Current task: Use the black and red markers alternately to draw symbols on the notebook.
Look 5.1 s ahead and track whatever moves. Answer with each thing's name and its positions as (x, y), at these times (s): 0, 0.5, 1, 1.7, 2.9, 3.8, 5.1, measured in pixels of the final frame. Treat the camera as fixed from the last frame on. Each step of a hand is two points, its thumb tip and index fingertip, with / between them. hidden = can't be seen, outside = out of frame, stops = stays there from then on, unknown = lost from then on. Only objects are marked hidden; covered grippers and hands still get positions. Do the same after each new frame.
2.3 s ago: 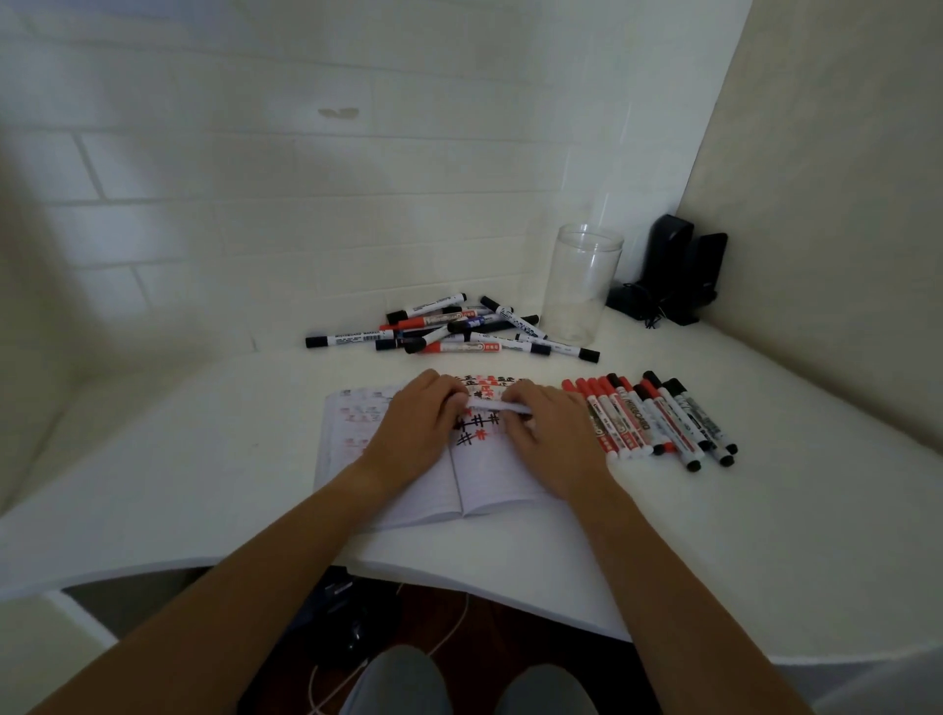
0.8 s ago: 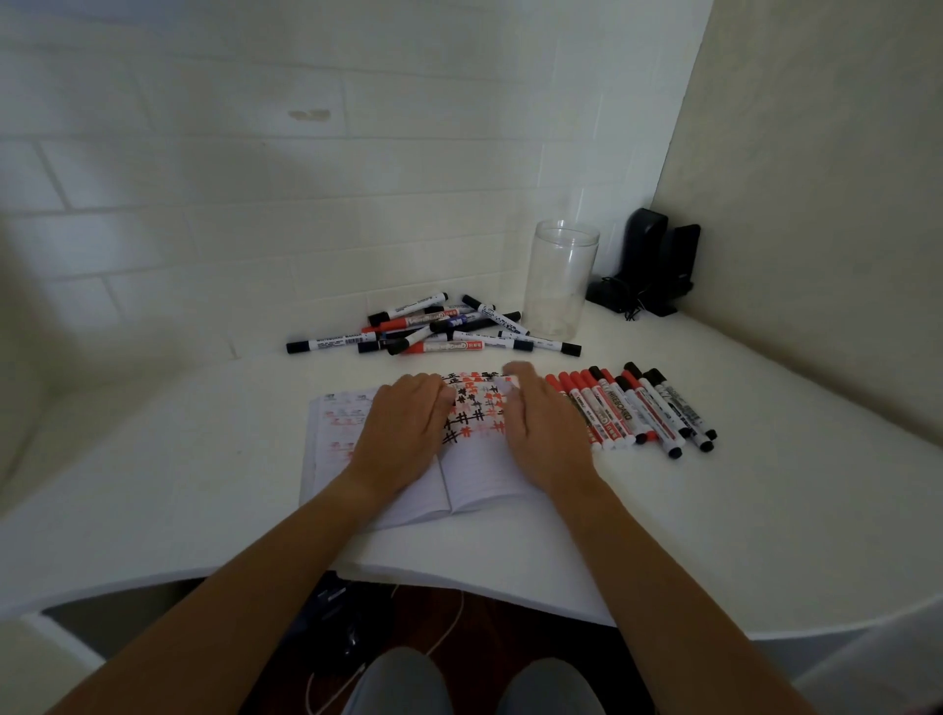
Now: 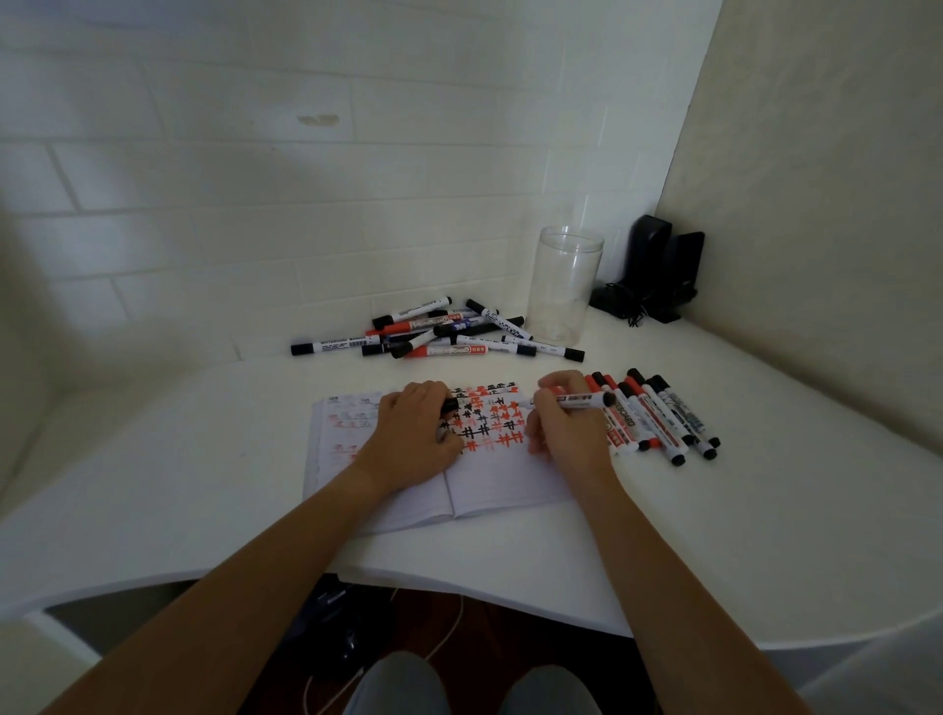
white marker with black cap and bold label: (575, 401) (580, 397) (579, 397) (579, 394) (531, 410) (472, 412) (466, 419)
left hand: (452, 433)/(447, 416) (455, 432)/(445, 417) (452, 430)/(444, 419) (451, 428)/(443, 419) (468, 422)/(476, 416) (461, 410)/(471, 399) (438, 412)/(457, 368)
right hand: (541, 394)/(538, 389) (546, 405)/(550, 422) (545, 406)/(549, 422) (544, 409)/(554, 420) (491, 397)/(485, 405) (487, 414)/(486, 419) (466, 423)/(466, 415)

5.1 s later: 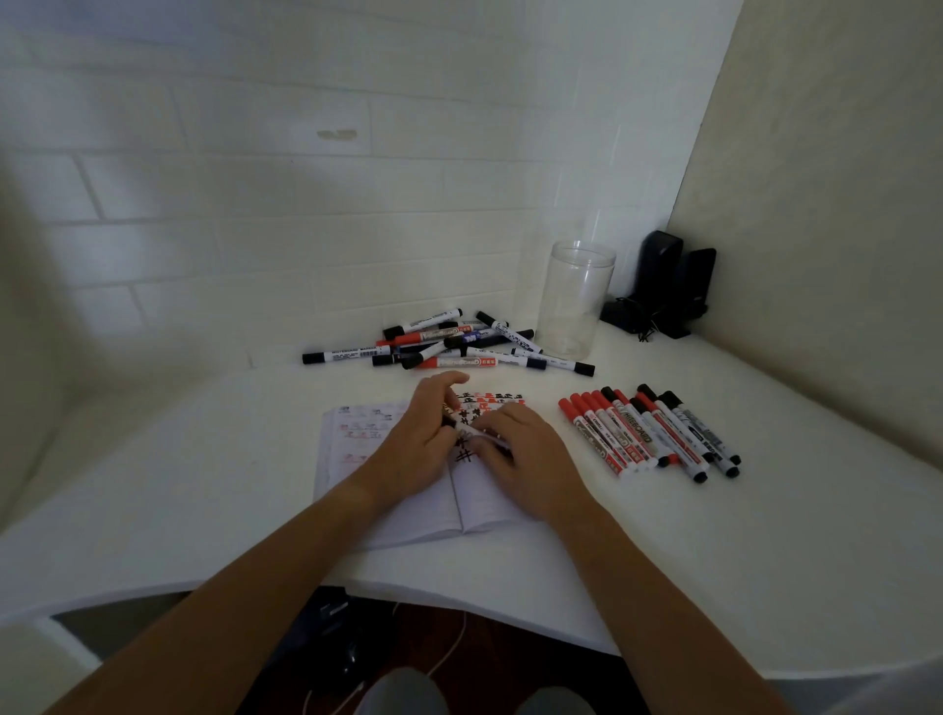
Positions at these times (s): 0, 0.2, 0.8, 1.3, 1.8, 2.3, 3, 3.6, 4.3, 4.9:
white marker with black cap and bold label: (479, 433) (517, 424) (590, 447) stops
white marker with black cap: (429, 352) (429, 352) (429, 352) (434, 348) (424, 369) (477, 414) (486, 433) (503, 435) (524, 437) (519, 432)
red-capped marker: (458, 363) (458, 363) (458, 363) (458, 363) (461, 373) (469, 393) stops
left hand: (448, 425)/(468, 381) (457, 416)/(464, 376) (461, 438)/(477, 433) (422, 373)/(421, 344) (432, 367)/(436, 366) (470, 412)/(477, 416) (469, 412)/(466, 430) (457, 430)/(453, 416) stops
right hand: (476, 436)/(476, 428) (514, 424)/(518, 415) (518, 410)/(514, 405) (505, 422)/(503, 425) (507, 418)/(502, 406) (491, 424)/(485, 410) (472, 426)/(474, 412) (534, 398)/(519, 380) (488, 425)/(495, 421) (485, 445)/(494, 448)

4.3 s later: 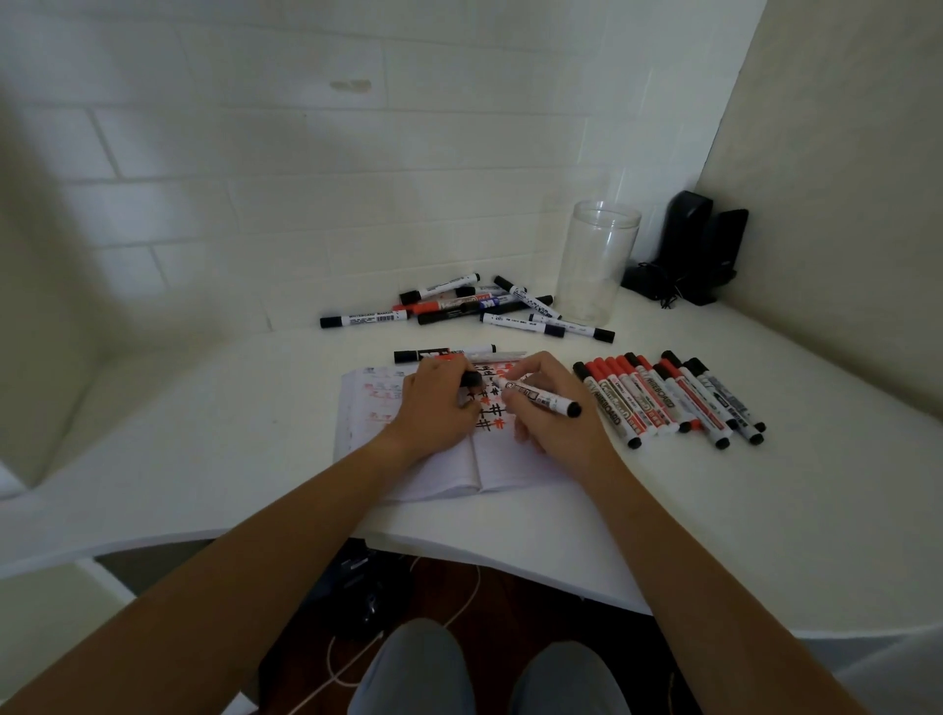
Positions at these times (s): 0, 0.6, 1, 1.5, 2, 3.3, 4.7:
white marker with black cap: (542, 398) (537, 393) (534, 397) (536, 395) (540, 393) (508, 376) (513, 386)
left hand: (477, 401)/(472, 384) (475, 400)/(471, 387) (475, 402)/(471, 389) (474, 402)/(471, 388) (474, 401)/(471, 390) (493, 375)/(494, 378) (473, 385)/(484, 351)
right hand: (506, 387)/(512, 383) (502, 407)/(511, 410) (499, 409)/(507, 414) (501, 407)/(509, 412) (510, 411)/(515, 417) (544, 360)/(535, 375) (523, 402)/(519, 377)

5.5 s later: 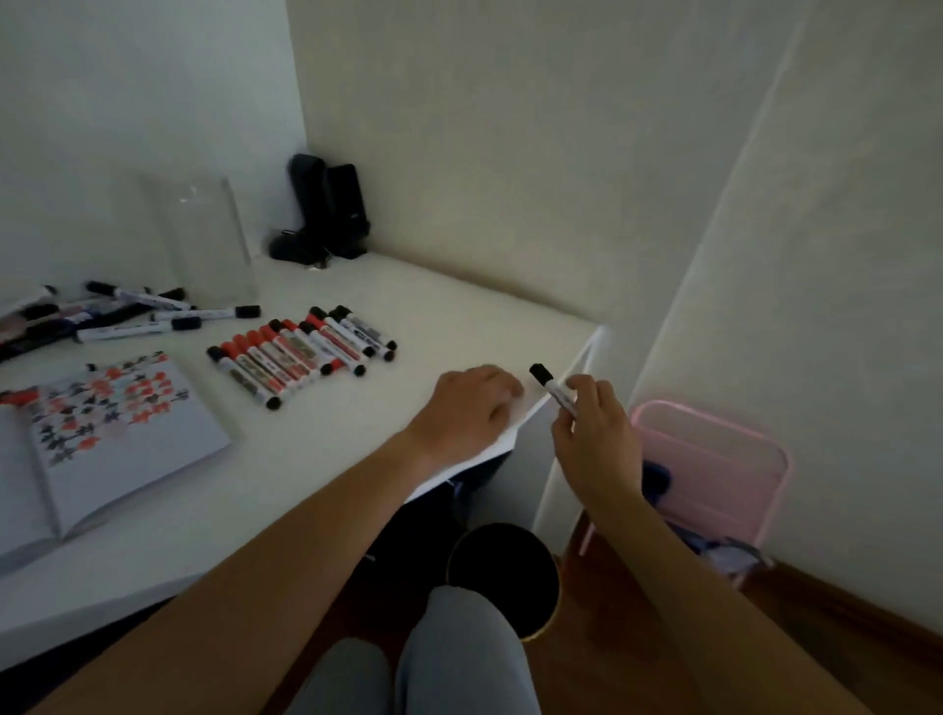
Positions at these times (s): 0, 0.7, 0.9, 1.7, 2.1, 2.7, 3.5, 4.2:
white marker with black cap: (560, 395) (515, 547) hidden hidden hidden hidden hidden hidden
black-and-white barrel marker: outside outside outside outside outside (26, 380) (65, 386) (75, 364)
left hand: (500, 407)/(516, 393) (492, 401)/(511, 396) (488, 397)/(507, 397) (74, 399)/(94, 389) outside (27, 380)/(24, 372) (0, 399)/(19, 414) (74, 435)/(40, 418)
right hand: (569, 414)/(569, 394) (539, 499)/(535, 477) (569, 446)/(566, 437) (152, 375)/(145, 379) (113, 398)/(110, 403) (63, 395)/(61, 363) (74, 384)/(116, 390) (100, 368)/(105, 351)

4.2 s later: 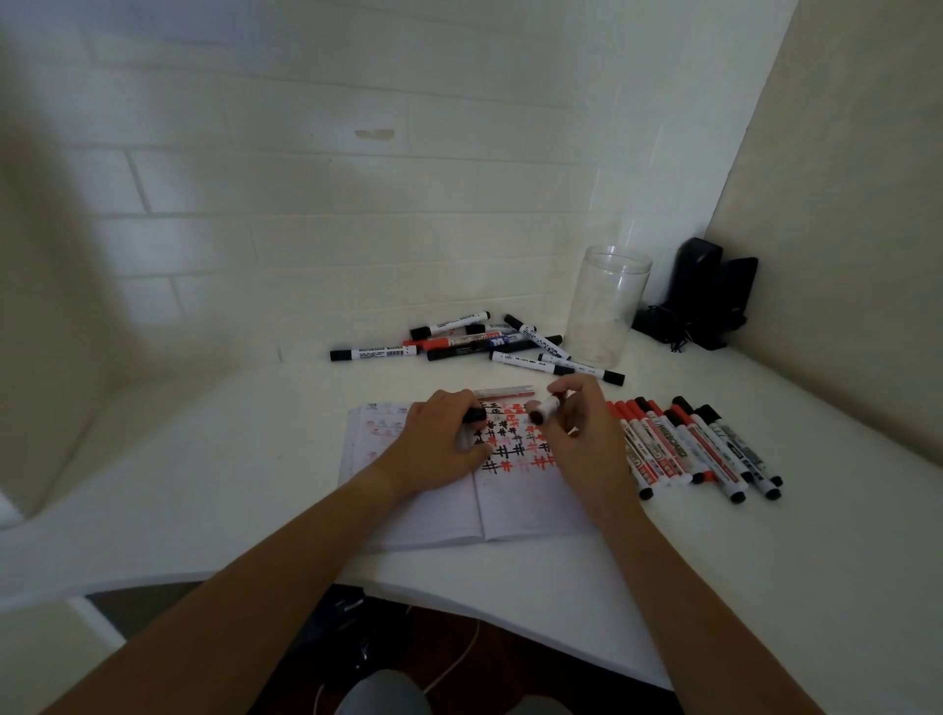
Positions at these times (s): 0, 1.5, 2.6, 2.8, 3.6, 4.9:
black-and-white barrel marker: (548, 408) (559, 452) (560, 450) (561, 449) (544, 435) (547, 449)
left hand: (491, 443)/(479, 421) (487, 450)/(466, 437) (485, 450)/(467, 440) (484, 447)/(474, 439) (489, 440)/(482, 435) (494, 461)/(490, 446)
right hand: (536, 405)/(546, 394) (513, 451)/(530, 470) (519, 453)/(533, 467) (519, 458)/(535, 474) (530, 423)/(517, 421) (516, 432)/(513, 442)

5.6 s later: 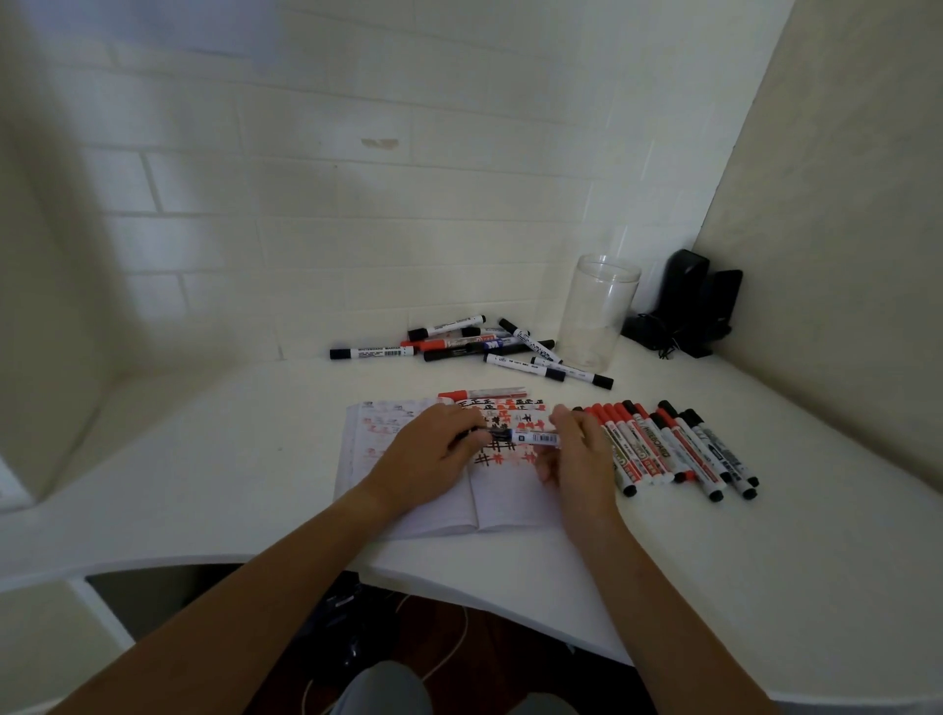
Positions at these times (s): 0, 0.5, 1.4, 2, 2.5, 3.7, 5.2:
black-and-white barrel marker: (519, 436) (490, 443) (559, 411) outside outside hidden hidden
red-capped marker: (483, 394) (483, 394) (483, 394) (483, 394) hidden hidden (514, 417)
left hand: (488, 430)/(485, 440) (481, 442)/(487, 437) (475, 427)/(483, 407) (858, 605)/(891, 611) (903, 627)/(931, 636) (498, 416)/(514, 407) (493, 399)/(497, 410)
right hand: (558, 408)/(543, 423) (519, 419)/(508, 449) (573, 427)/(574, 412) outside outside (558, 427)/(555, 425) (499, 417)/(498, 404)

